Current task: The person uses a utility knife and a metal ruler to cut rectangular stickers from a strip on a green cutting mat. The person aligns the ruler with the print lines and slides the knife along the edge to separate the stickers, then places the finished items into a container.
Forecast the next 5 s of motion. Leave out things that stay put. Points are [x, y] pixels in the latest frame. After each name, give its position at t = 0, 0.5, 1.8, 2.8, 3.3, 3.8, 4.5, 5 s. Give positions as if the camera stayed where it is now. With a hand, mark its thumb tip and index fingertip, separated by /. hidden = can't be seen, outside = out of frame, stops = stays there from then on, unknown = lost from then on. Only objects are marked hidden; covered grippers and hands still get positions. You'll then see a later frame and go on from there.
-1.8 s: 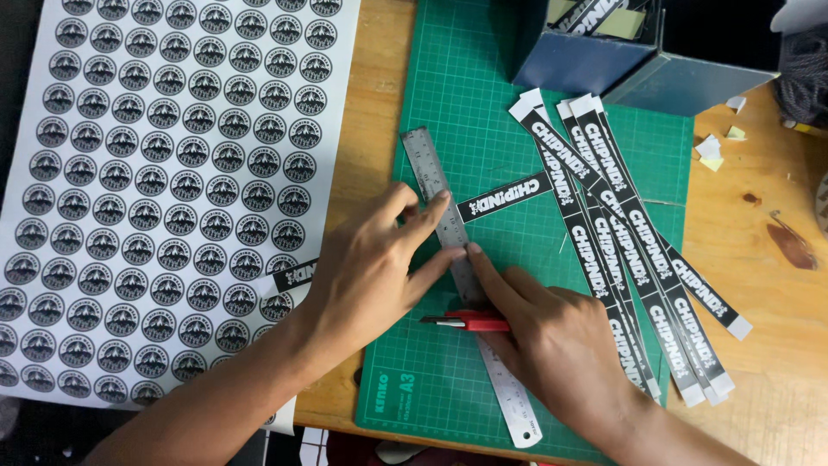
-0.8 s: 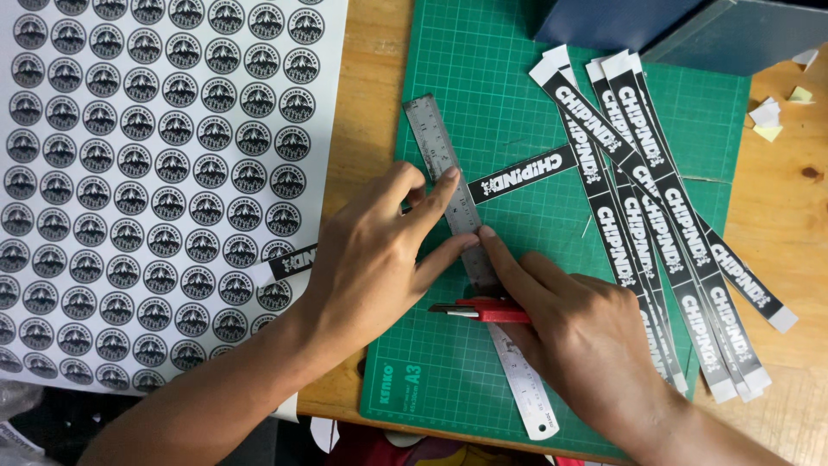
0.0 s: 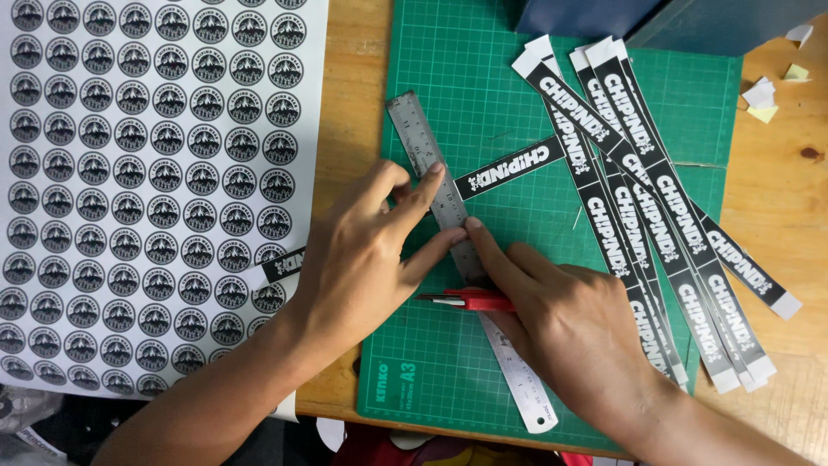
red utility knife: [490, 300] [490, 299] [536, 221] [535, 293] [545, 306] stops
black CHIPIND sticker strip: [380, 221] [378, 221] [372, 229] [349, 243] [345, 242] stops
black rectangular CHIPIND sticker: [508, 167] [508, 167] [508, 167] [508, 167] [508, 167] [503, 213] [496, 213] [498, 225]
left hand: [456, 227]/[444, 171] [456, 226]/[441, 169] [470, 238]/[444, 181] [474, 251]/[441, 212] [469, 250]/[434, 208] [479, 251]/[467, 164] [462, 225]/[470, 169] [466, 229]/[467, 199]
right hand: [471, 304]/[472, 224] [471, 302]/[469, 223] [540, 258]/[529, 188] [550, 330]/[524, 252] [538, 323]/[539, 295] [520, 239]/[540, 220] [538, 231]/[539, 224] [520, 232]/[512, 212]

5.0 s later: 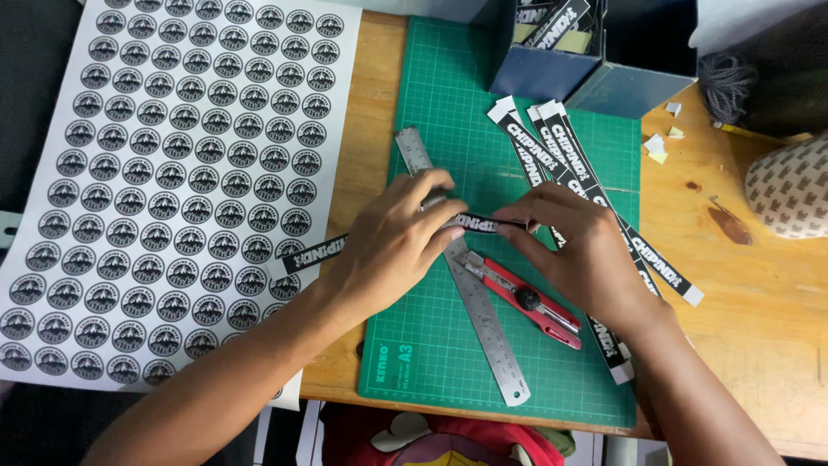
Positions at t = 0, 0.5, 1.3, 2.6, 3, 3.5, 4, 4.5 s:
metal ruler: [462, 265] [452, 265] [464, 281] [512, 231] [540, 207] [497, 255] [474, 275] [476, 261]
red utility knife: [523, 298] [523, 298] [523, 298] [536, 241] [578, 229] [532, 272] [500, 298] [505, 295]
black CHIPIND sticker strip: [360, 239] [354, 239] [357, 238] [397, 223] [421, 220] [440, 217] [435, 202] [430, 197]
black rectangular CHIPIND sticker: [485, 224] [503, 189] [570, 15] hidden hidden hidden hidden hidden
left hand: [459, 231]/[461, 207] [454, 234]/[456, 218] [410, 220]/[442, 203] [409, 214]/[418, 129] [422, 228]/[441, 215] [417, 217]/[424, 183] [424, 213]/[415, 211] [416, 193]/[447, 163]
right hand: [500, 231]/[494, 216] [539, 188]/[530, 175] [604, 37]/[605, 16] [517, 252]/[529, 219] [546, 225]/[573, 239] [507, 271]/[495, 219] [487, 306]/[466, 239] [496, 299]/[478, 238]

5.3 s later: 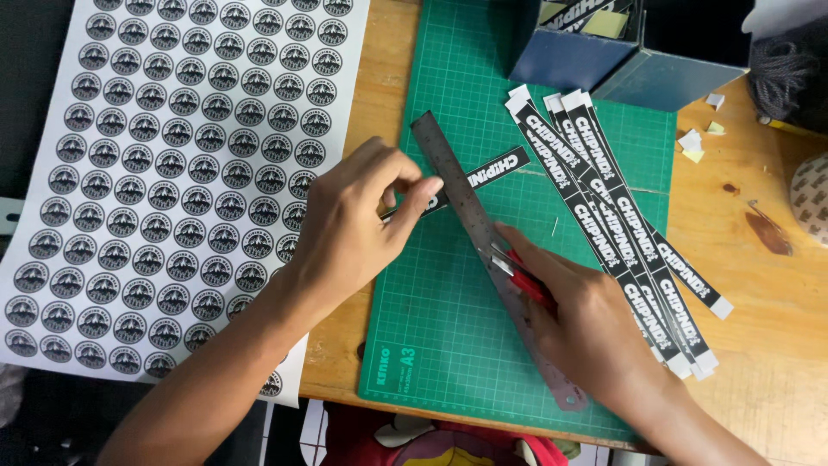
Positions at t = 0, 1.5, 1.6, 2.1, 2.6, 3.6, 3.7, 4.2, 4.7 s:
metal ruler: [498, 260] [468, 259] [467, 260] [468, 257] [470, 257] [472, 260] [472, 260] [475, 271] [474, 268]
red utility knife: [533, 287] [501, 299] [497, 301] [494, 299] [493, 298] [512, 269] [528, 243] [491, 224] [474, 233]
left hand: [434, 180]/[412, 197] [451, 227]/[437, 191] [457, 234]/[436, 188] [465, 239]/[438, 182] [464, 236]/[441, 180] [464, 236]/[437, 202] [468, 242]/[436, 204] [469, 249]/[438, 212] [461, 243]/[441, 223]
right hand: [537, 298]/[501, 229] [475, 312]/[474, 244] [473, 313]/[471, 245] [482, 310]/[474, 245] [481, 309]/[472, 245] [484, 303]/[489, 226] [512, 271]/[509, 203] [490, 238]/[473, 172] [469, 248]/[458, 181]

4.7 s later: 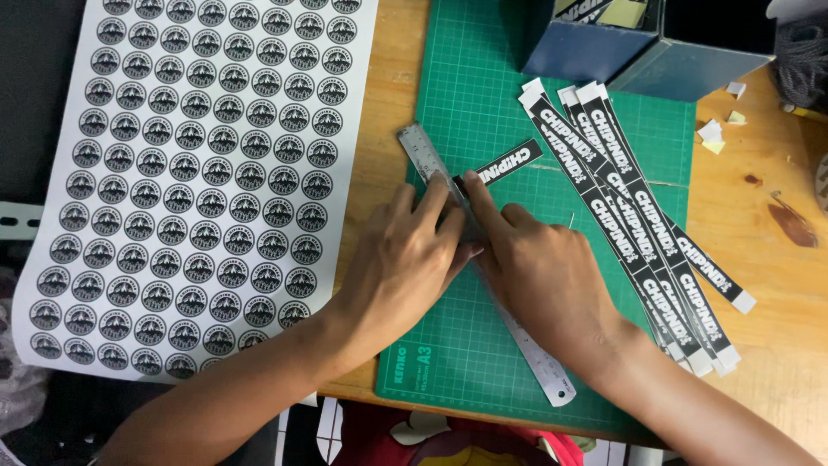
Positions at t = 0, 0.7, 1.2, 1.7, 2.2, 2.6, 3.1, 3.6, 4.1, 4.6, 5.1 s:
metal ruler: [486, 264] [492, 269] [500, 287] [503, 293] [514, 311] stops
red utility knife: [486, 229] [503, 260] [534, 286] stops
black CHIPIND sticker strip: [455, 189] hidden hidden hidden [409, 225] [405, 223] [413, 224] [414, 213] [429, 201] stops
black rectangular CHIPIND sticker: hidden [511, 186] [511, 186] [505, 182] [501, 174] [499, 171] [505, 176] [507, 176] [534, 162] [535, 157] [536, 154]
left hand: [473, 239]/[453, 219] [471, 238]/[453, 211] [475, 250]/[451, 215] [462, 260]/[447, 213] [473, 261]/[458, 207] [467, 253]/[458, 197] [485, 280]/[472, 212] [507, 259]/[484, 197] [513, 260]/[504, 180] [520, 249]/[502, 176] [522, 245]/[511, 173]
right hand: [480, 244]/[469, 176] [488, 270]/[492, 208] [550, 201]/[542, 168] [542, 187]/[536, 168] [539, 174]/[542, 160] [537, 168]/[543, 151] [542, 168]/[538, 145] [518, 171]/[527, 153] [659, 39]/[661, 21] [556, 144]/[555, 128] [557, 144]/[573, 135]

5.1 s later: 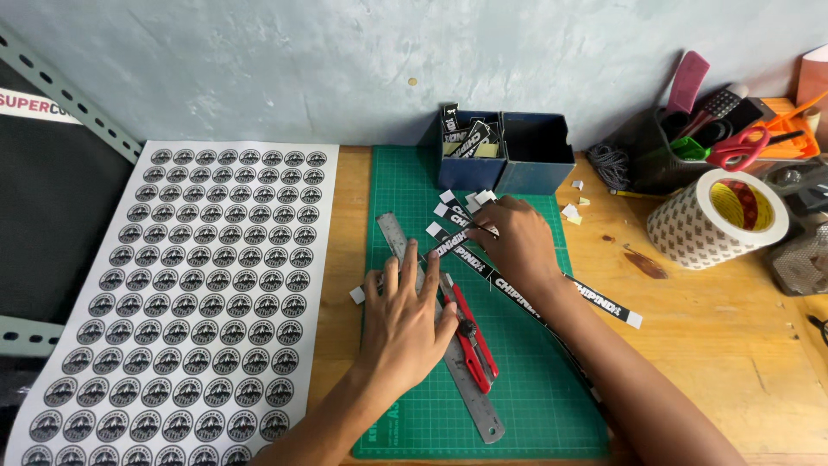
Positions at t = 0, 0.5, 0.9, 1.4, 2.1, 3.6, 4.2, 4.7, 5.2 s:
metal ruler: [440, 328] [440, 328] [440, 328] [438, 329] [427, 317] [498, 276] [501, 304] [458, 325] [461, 322]
red utility knife: [468, 333] [468, 333] [468, 333] [467, 334] [459, 307] [520, 256] [500, 277] [468, 329] [473, 332]
black CHIPIND sticker strip: [382, 282] [383, 282] [392, 277] [403, 270] [401, 267] [399, 262] [413, 271] [405, 287] [404, 283]
black rectangular CHIPIND sticker: [454, 242] [492, 148] [467, 142] stops
left hand: [453, 304]/[435, 254] [458, 303]/[436, 251] [453, 300]/[448, 250] [403, 285]/[400, 271] [393, 279]/[397, 275] [418, 285]/[401, 278] [387, 284]/[397, 275] [416, 321]/[408, 290] [410, 325]/[415, 282]
right hand: [471, 235]/[480, 227] [520, 143]/[529, 143] [480, 128]/[477, 123] [448, 312]/[474, 295] [437, 323]/[454, 295] [487, 264]/[480, 223] [475, 284]/[469, 265] [454, 329]/[438, 293] [469, 343]/[441, 297]

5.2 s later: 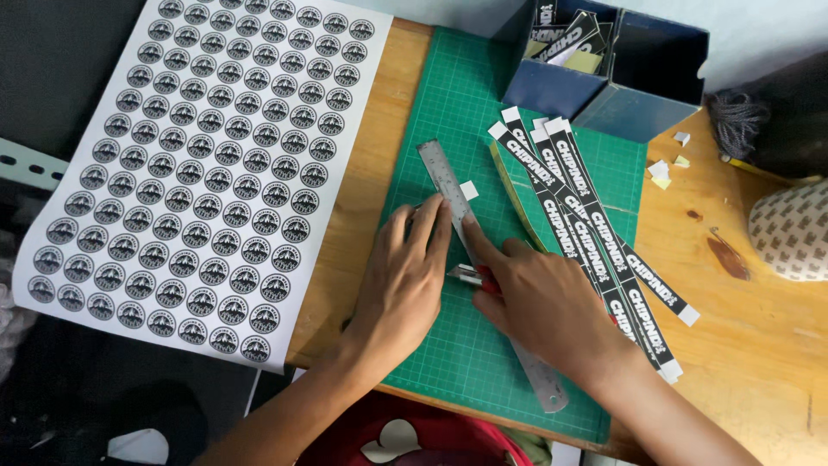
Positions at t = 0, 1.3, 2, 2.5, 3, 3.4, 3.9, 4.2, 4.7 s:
metal ruler: [492, 276] [482, 250] [479, 244] [479, 242] stops
red utility knife: [498, 282] [507, 267] [501, 268] [499, 264] [506, 250] [518, 214] [488, 208] [480, 207] [497, 218]
black CHIPIND sticker strip: [433, 207] [422, 188] stops
left hand: [429, 255]/[446, 209] [439, 223]/[444, 193] [446, 229]/[448, 182] [462, 232]/[452, 177] [464, 232]/[450, 179] [470, 240]/[454, 190] [467, 240]/[457, 194] [466, 241]/[457, 197] [459, 243]/[456, 199]
right hand: [488, 291]/[471, 233] [482, 275]/[474, 214] [476, 267]/[475, 209] [484, 264]/[473, 207] [472, 263]/[479, 205] [496, 228]/[501, 181] [481, 224]/[485, 170] [469, 225]/[477, 171] [491, 239]/[493, 181]

